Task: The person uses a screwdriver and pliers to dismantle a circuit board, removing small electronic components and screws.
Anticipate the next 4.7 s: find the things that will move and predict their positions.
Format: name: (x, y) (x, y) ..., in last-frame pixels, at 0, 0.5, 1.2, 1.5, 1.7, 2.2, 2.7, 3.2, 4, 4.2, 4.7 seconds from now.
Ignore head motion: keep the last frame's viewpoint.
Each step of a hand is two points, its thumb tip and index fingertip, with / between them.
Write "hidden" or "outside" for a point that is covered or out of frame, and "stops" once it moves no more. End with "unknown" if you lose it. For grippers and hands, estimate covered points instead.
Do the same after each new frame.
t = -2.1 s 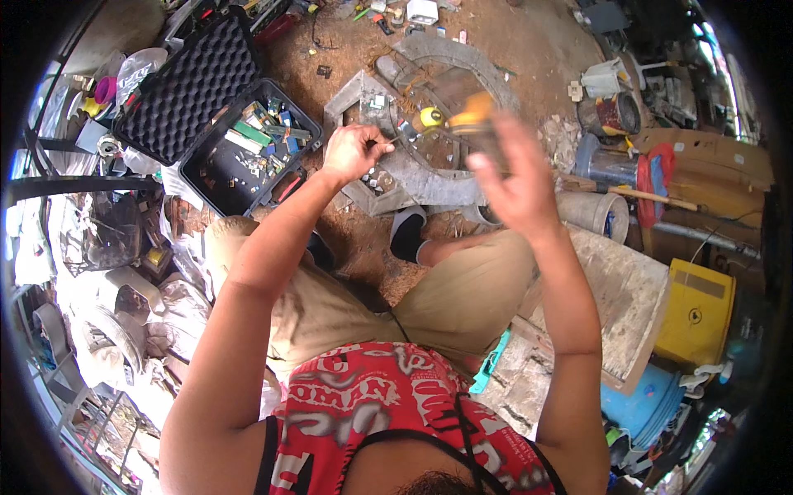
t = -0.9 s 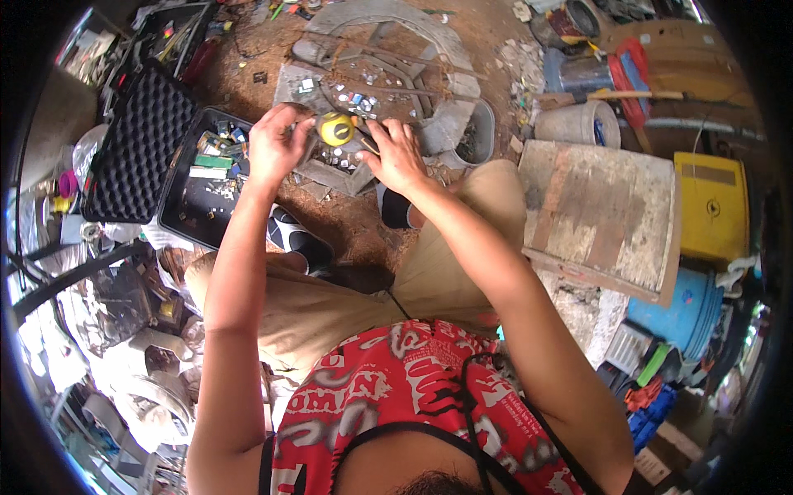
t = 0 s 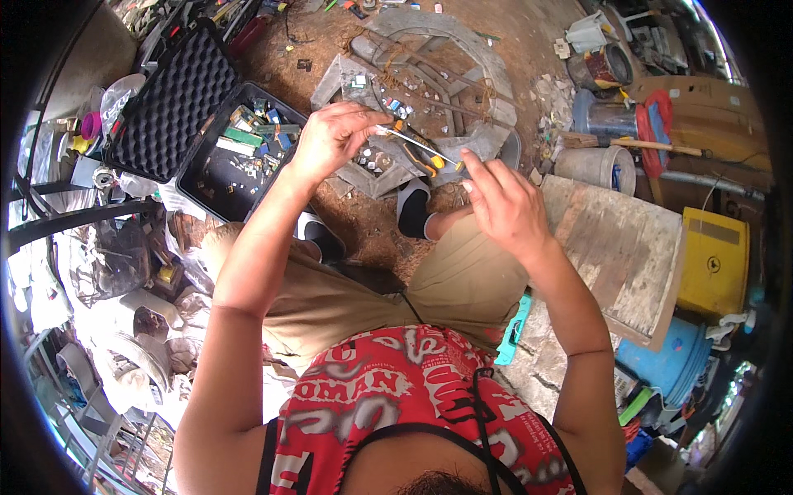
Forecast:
yellow and black screwdriver: (456, 165) (437, 160) (436, 158) (435, 156) (461, 142) (424, 151) (423, 144) (432, 137) (430, 140) (432, 145) (404, 140)
small green circuit board: (380, 129) (380, 120) (371, 106) (370, 104) (378, 110) (367, 100) (367, 99) (355, 89) (356, 95) stops
left hand: (376, 130)/(385, 119) (373, 124)/(379, 114) (381, 116)/(384, 95) (378, 112)/(382, 94) (383, 118)/(390, 98) (369, 102)/(374, 85) (367, 103)/(365, 90) (343, 87)/(355, 71) (358, 104)/(360, 88) (365, 111)/(367, 94) (359, 103)/(357, 91)
right hand: (468, 187)/(466, 153) (454, 183)/(449, 154) (447, 178)/(444, 145) (443, 176)/(442, 145) (472, 151)/(464, 127) (432, 170)/(433, 139) (434, 161)/(429, 132) (443, 151)/(439, 124) (443, 154)/(428, 128) (446, 159)/(430, 135) (417, 176)/(409, 139)

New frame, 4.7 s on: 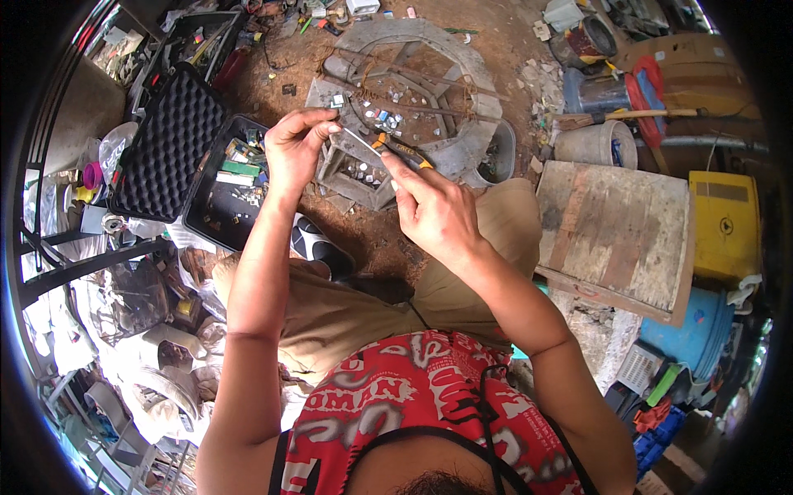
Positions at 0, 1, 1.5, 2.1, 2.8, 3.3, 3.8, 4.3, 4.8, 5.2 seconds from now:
yellow and black screwdriver: (380, 155) (369, 146) (387, 134) (379, 131) (376, 124) (370, 125) (393, 120) (396, 108) (417, 110) (463, 85)
small green circuit board: (335, 121) (327, 113) (335, 112) (329, 112) (331, 111) (320, 110) (325, 110) (370, 128) (372, 135) (365, 133)
left hand: (336, 125)/(331, 113) (319, 115)/(319, 103) (342, 118)/(334, 98) (328, 114)/(325, 94) (331, 113)/(326, 95) (327, 110)/(323, 91) (329, 117)/(330, 95) (373, 137)/(378, 119) (364, 131)/(371, 125) (362, 133)/(363, 127)
right hand: (400, 187)/(384, 152) (391, 179)/(377, 150) (409, 161)/(398, 136) (403, 160)/(393, 133) (405, 143)/(396, 128) (395, 155)/(379, 125) (420, 132)/(405, 112) (384, 129)/(390, 104) (401, 120)/(401, 109) (441, 82)/(446, 84)

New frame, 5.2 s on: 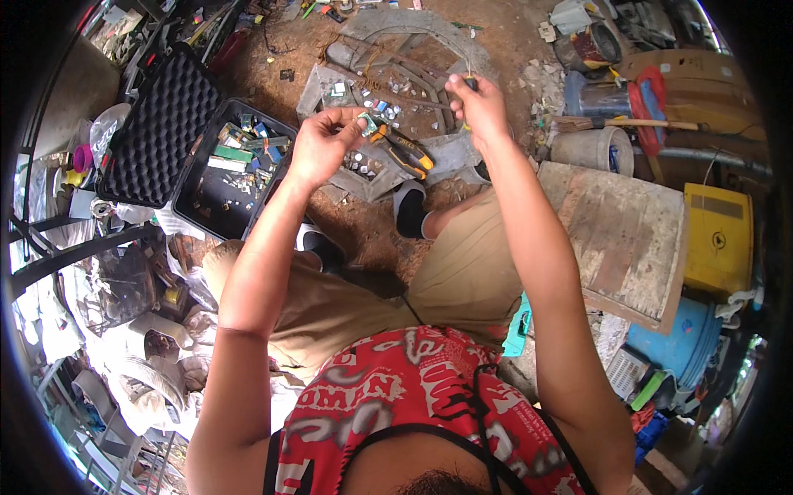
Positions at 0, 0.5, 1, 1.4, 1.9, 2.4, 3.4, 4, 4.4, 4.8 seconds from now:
yellow and black screwdriver: (471, 82) (475, 149) (556, 180) (558, 162) (553, 160) (481, 148) (388, 106) (389, 106) (378, 96) (378, 106)
small green circuit board: (367, 124) (449, 164) hidden hidden hidden hidden hidden hidden hidden hidden
small circuit board with silver shield: (338, 89) (338, 89) (338, 89) (337, 93) (336, 99) (325, 139) hidden hidden hidden hidden
left hand: (365, 125)/(365, 118) (430, 164)/(436, 158) (311, 88)/(313, 93) (333, 94)/(322, 81) (329, 99)/(322, 94) (342, 131)/(339, 124) (358, 138)/(356, 128) (359, 138)/(356, 130) (366, 136)/(358, 128) (367, 135)/(356, 133)
right hand: (449, 77)/(453, 80) (458, 159)/(459, 144) (553, 171)/(553, 166) (552, 161)/(551, 150) (545, 159)/(544, 149) (485, 168)/(485, 128) (393, 113)/(395, 76) (389, 115)/(374, 78) (380, 108)/(360, 63) (410, 90)/(448, 40)

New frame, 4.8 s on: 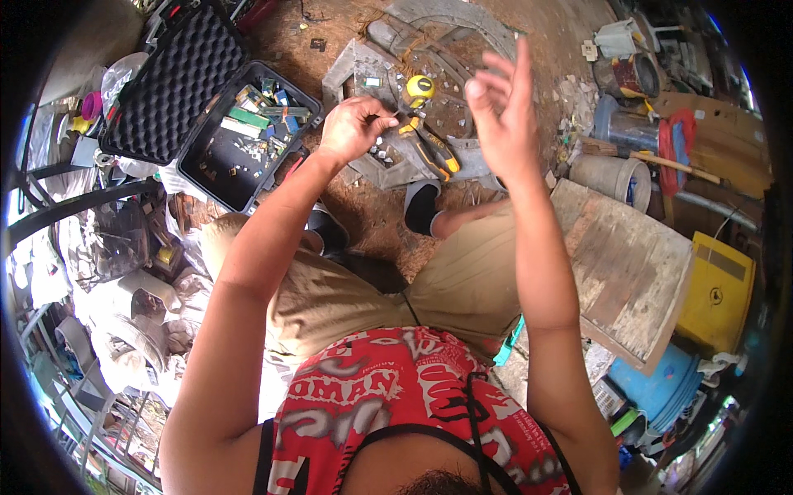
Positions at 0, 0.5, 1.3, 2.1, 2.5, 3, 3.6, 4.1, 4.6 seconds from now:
yellow and black screwdriver: (413, 95) (419, 89) (413, 87) (429, 115) (430, 171) (450, 166) (452, 162) (454, 156) (445, 151)
orange and black pliers: (429, 145) (477, 117) (457, 121) (431, 134) (430, 141) stops
small circuit board with silver shield: hidden hidden hidden hidden (395, 109) (382, 99) (383, 98) (384, 101) (385, 93)
left hand: (396, 124)/(384, 119) (398, 122)/(386, 118) (394, 123)/(381, 118) (390, 111)/(377, 106) (395, 114)/(390, 105) (371, 84)/(379, 96) (369, 84)/(374, 94) (369, 87)/(376, 97) (374, 81)/(387, 80)
right hand: (457, 89)/(506, 44) (479, 139)/(491, 120) (470, 146)/(488, 76) (427, 149)/(447, 115) (443, 187)/(427, 174) (461, 195)/(449, 168) (454, 173)/(458, 153) (458, 163)/(444, 165) (452, 155)/(441, 167)

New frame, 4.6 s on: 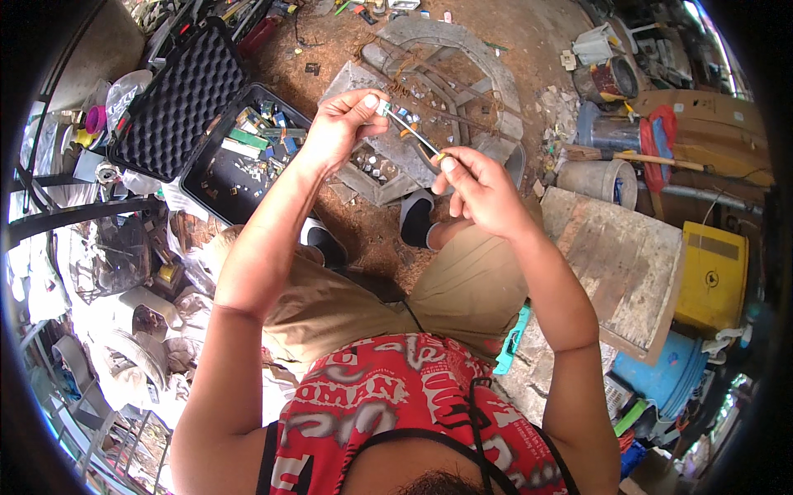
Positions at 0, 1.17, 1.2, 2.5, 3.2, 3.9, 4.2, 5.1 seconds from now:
yellow and black screwdriver: (439, 157) (450, 152) (451, 153) (429, 134) (428, 124) (473, 153) (526, 152) (461, 112)
small circuit board with silver shield: (383, 108) (385, 103) (384, 104) (368, 82) (372, 97) (394, 117) (396, 124) (412, 156)
left hand: (373, 98)/(384, 97) (367, 93)/(386, 93) (365, 92)/(386, 93) (378, 99)/(374, 75) (379, 111)/(376, 89) (391, 126)/(405, 111) (393, 136)/(410, 125) (410, 167)/(409, 169)
right hand: (445, 160)/(435, 172) (447, 163)/(451, 141) (447, 163)/(452, 142) (431, 141)/(430, 123) (434, 124)/(435, 122) (468, 163)/(470, 144) (500, 167)/(506, 145) (439, 124)/(440, 114)

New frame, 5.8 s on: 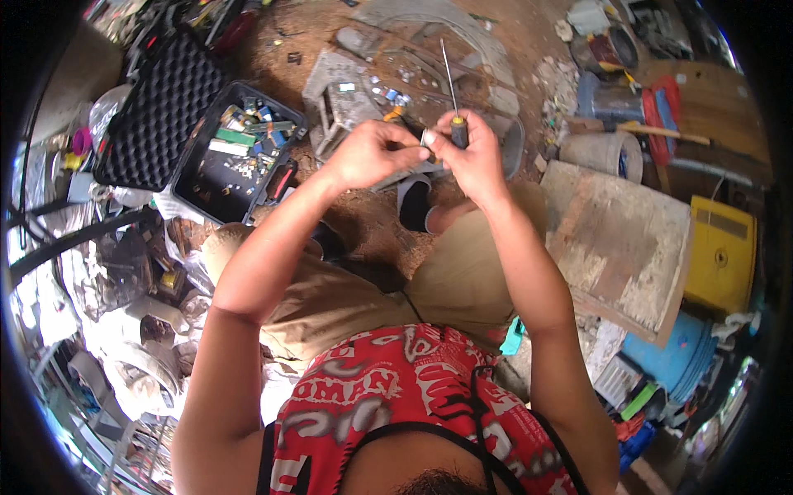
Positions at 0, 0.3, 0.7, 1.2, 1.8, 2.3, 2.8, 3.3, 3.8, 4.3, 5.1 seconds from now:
yellow and black screwdriver: (457, 120) (571, 142) (578, 190) (459, 125) (405, 85) (391, 93) (396, 84) (392, 87) (390, 88) (383, 85) (397, 82)
small circuit board with silver shield: (426, 140) (549, 133) hidden hidden hidden hidden hidden hidden hidden hidden hidden
small silver electronic module: (347, 88) (345, 86) (344, 84) (334, 119) (349, 126) (348, 125) (349, 123) (349, 124) (350, 124) hidden hidden
left hand: (422, 157)/(416, 152) (334, 87)/(326, 70) (334, 87)/(328, 79) (343, 115)/(343, 106) (357, 129)/(359, 121) (359, 127)/(359, 118) (357, 126)/(356, 119) (359, 125)/(359, 118) (360, 125)/(359, 118) (372, 121)/(360, 117) (377, 117)/(363, 117)
right hand: (430, 131)/(439, 127) (556, 135)/(556, 138) (569, 179)/(568, 183) (473, 143)/(474, 109) (406, 94)/(415, 60) (400, 102)/(393, 60) (400, 97)/(398, 53) (390, 99)/(395, 55) (389, 98)/(395, 53) (378, 97)/(381, 49) (420, 152)/(436, 117)

